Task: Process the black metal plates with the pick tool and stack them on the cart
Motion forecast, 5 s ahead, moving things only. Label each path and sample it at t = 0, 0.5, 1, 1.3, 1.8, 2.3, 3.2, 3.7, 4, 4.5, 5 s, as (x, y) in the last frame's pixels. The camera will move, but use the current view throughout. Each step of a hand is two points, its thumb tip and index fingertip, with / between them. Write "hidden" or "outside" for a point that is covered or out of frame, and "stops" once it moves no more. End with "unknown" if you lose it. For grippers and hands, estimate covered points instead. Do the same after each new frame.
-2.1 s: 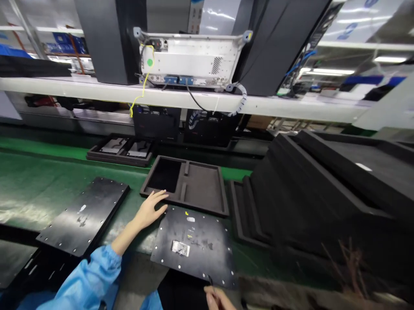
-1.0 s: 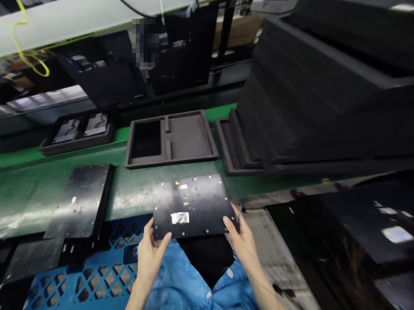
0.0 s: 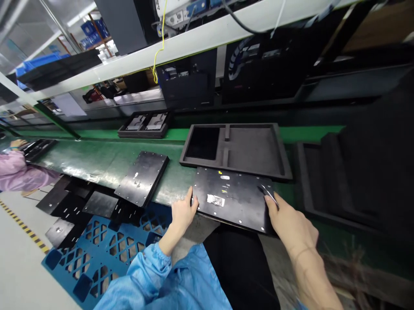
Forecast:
black metal plate with yellow dot: (233, 199) (244, 196) (244, 196) (244, 196) (244, 196) (244, 196) hidden hidden hidden hidden hidden
black metal plate with small white mark: (142, 177) (142, 177) (147, 179) (153, 188) (179, 202) (231, 213) (242, 196) stops
thin metal pick tool: (269, 195) (275, 205) (274, 206) (273, 206) (305, 240) (301, 276) (273, 253) (281, 253) (279, 253) (276, 253) (287, 255)
left hand: (195, 198)/(190, 187) (164, 182)/(147, 170) (151, 209)/(151, 190) (133, 225)/(142, 204) (151, 242)/(179, 232) (195, 228)/(215, 233) (265, 188)/(263, 174) (267, 191)/(264, 172) (267, 194)/(264, 175) (268, 197)/(265, 177) (245, 219)/(260, 216)
right hand: (270, 194)/(272, 193) (271, 205)/(276, 203) (273, 208)/(272, 206) (272, 210)/(272, 205) (298, 239)/(293, 231) (289, 265)/(284, 257) (277, 266)/(269, 257) (283, 263)/(273, 260) unknown

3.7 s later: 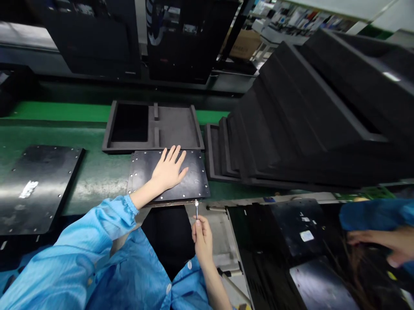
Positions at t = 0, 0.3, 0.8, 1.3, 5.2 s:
black metal plate with white label: (35, 189) (35, 189) (35, 189) (35, 189) (29, 221)
left hand: (188, 168)/(185, 152) (187, 171)/(185, 154) (188, 173)/(186, 156) (173, 198)/(183, 191) (14, 262)/(26, 227)

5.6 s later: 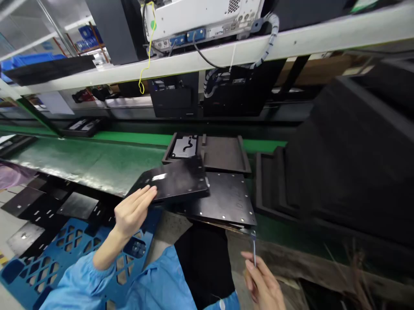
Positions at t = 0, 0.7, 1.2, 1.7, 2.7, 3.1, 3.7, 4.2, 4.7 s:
black metal plate with white label: (169, 182) (212, 196) (213, 197) (213, 197) (219, 188) (220, 189) (215, 196) stops
thin metal pick tool: (254, 250) (251, 260) (242, 245) (245, 241) (227, 214) (213, 227) (272, 217) (396, 197) (242, 123)
display panel with flex cable: hidden hidden hidden hidden hidden hidden hidden (289, 163) (240, 145)
left hand: (145, 204)/(158, 195) (217, 206)/(217, 187) (229, 186)/(223, 174) (232, 197)/(226, 176) (215, 191)/(224, 191) (216, 193)/(221, 194) (213, 205)/(226, 201) (215, 225)/(216, 205) (215, 225)/(217, 204)
right hand: (251, 260)/(245, 255) (252, 273)/(243, 271) (240, 254)/(233, 249) (249, 252)/(241, 249) (226, 226)/(231, 217) (217, 210)/(209, 207) unknown

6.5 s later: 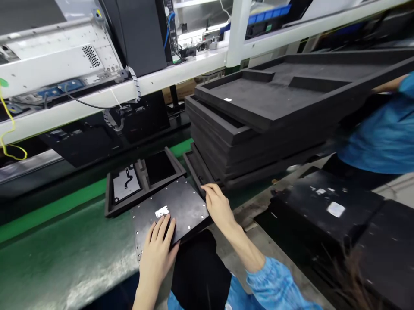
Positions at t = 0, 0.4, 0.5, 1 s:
left hand: (174, 239)/(176, 218) (174, 240)/(176, 219) (166, 240)/(167, 224) (147, 246)/(132, 234)
right hand: (209, 193)/(199, 187) (207, 198)/(203, 189) (216, 203)/(213, 192) (193, 203)/(194, 188)

